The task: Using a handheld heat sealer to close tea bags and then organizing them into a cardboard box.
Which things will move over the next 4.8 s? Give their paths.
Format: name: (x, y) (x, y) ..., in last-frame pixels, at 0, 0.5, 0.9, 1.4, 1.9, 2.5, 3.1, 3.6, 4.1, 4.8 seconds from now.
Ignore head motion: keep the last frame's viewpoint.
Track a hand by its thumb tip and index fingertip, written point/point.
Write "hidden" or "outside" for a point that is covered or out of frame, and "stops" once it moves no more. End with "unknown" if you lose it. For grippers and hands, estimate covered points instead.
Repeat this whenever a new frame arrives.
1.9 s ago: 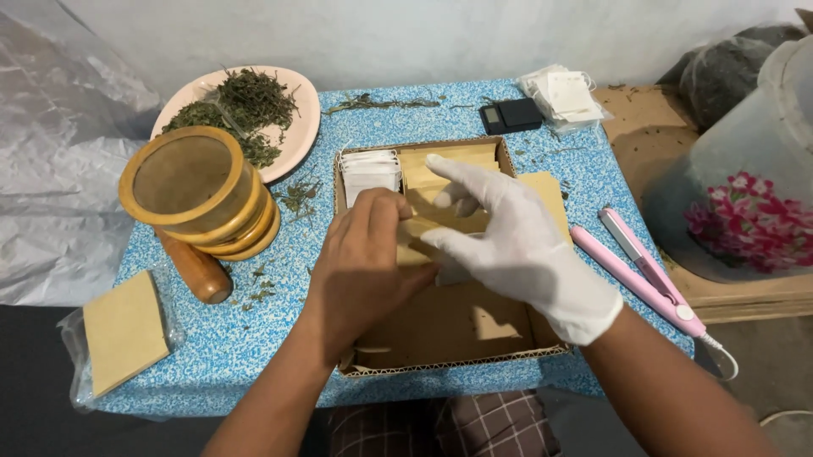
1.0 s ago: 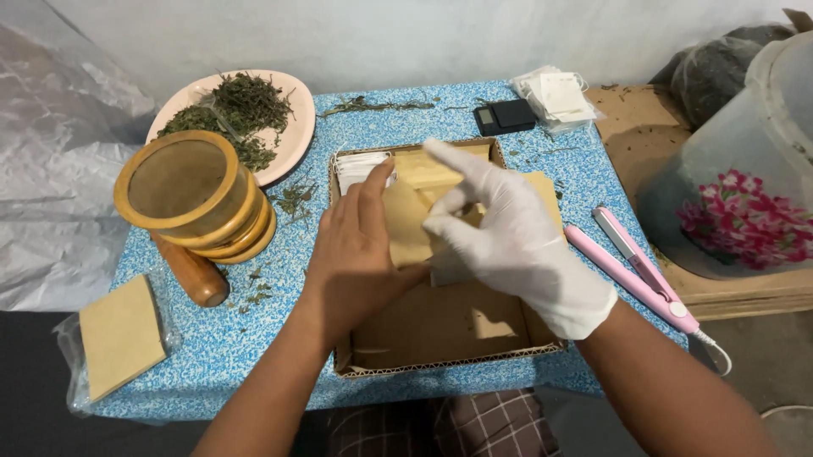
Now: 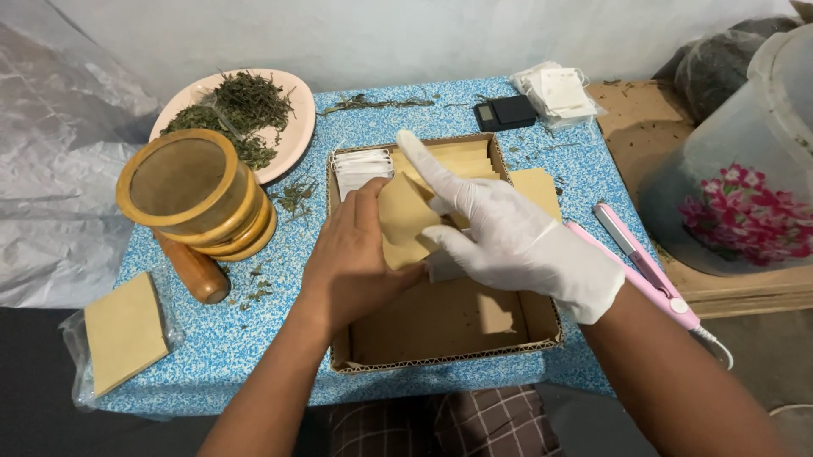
left hand: (431, 263)/(388, 182) (425, 267)/(381, 183) (419, 273)/(386, 183) (433, 273)/(387, 177) (428, 271)/(399, 190) (424, 272)/(393, 184) (443, 286)/(396, 176) (432, 269)/(381, 175) (429, 262)/(395, 192) (435, 273)/(382, 175)
right hand: (431, 232)/(405, 133) (412, 229)/(404, 124) (414, 217)/(413, 126) (419, 225)/(407, 132) (421, 245)/(407, 148) (427, 239)/(404, 157) (425, 240)/(417, 145) (420, 249)/(404, 160) (420, 251)/(415, 157) (449, 233)/(434, 205)

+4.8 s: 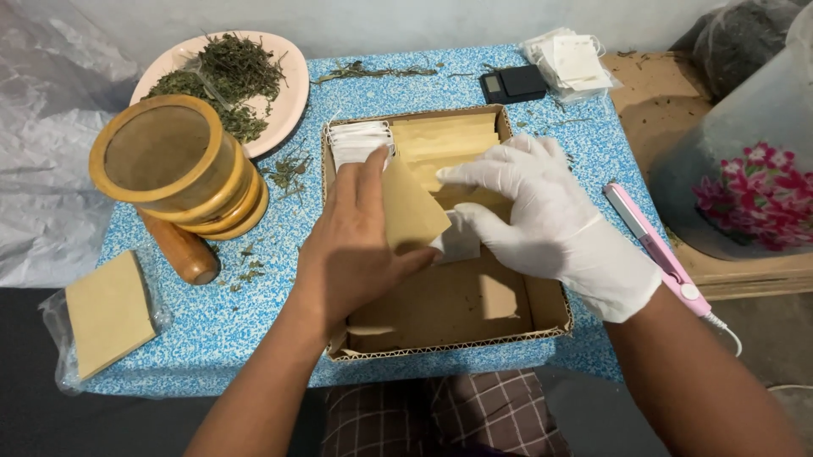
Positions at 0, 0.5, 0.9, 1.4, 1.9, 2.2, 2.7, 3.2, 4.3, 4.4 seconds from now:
brown paper pouch: (409, 209) (408, 208) (419, 216) (423, 221) (417, 229) (419, 223) (421, 221) (423, 214) (442, 230) (424, 317)
white tea bag: (457, 239) (457, 239) (457, 239) (457, 239) (461, 233) (457, 174) (455, 174) (474, 168) (485, 236) (485, 236)
left hand: (441, 255)/(386, 148) (429, 254)/(433, 172) (431, 255)/(423, 188) (431, 249)/(417, 195) (425, 251)/(413, 197) (424, 261)/(411, 193) (427, 256)/(410, 187) (435, 251)/(407, 170) (443, 291)/(446, 174) (463, 300)/(450, 179)
right hand: (458, 213)/(442, 182) (426, 198)/(430, 131) (438, 192)/(440, 133) (445, 191)/(443, 131) (452, 210)/(461, 197) (489, 156)/(500, 170) (484, 151)/(494, 162) (501, 155)/(493, 146) (487, 185)/(471, 162) (496, 178)/(491, 132)

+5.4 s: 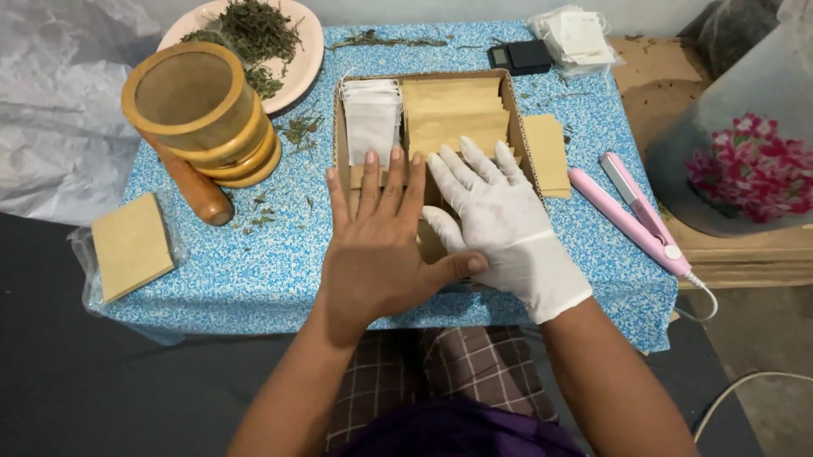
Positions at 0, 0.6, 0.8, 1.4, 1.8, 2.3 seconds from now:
left hand: (481, 266)/(417, 154) (478, 244)/(421, 124) (468, 215)/(432, 108) (462, 225)/(427, 118) stops
right hand: (429, 212)/(430, 158) (425, 198)/(441, 121) (426, 179)/(446, 105) (417, 191)/(441, 108) (416, 196)/(440, 110) (417, 201)/(440, 112)

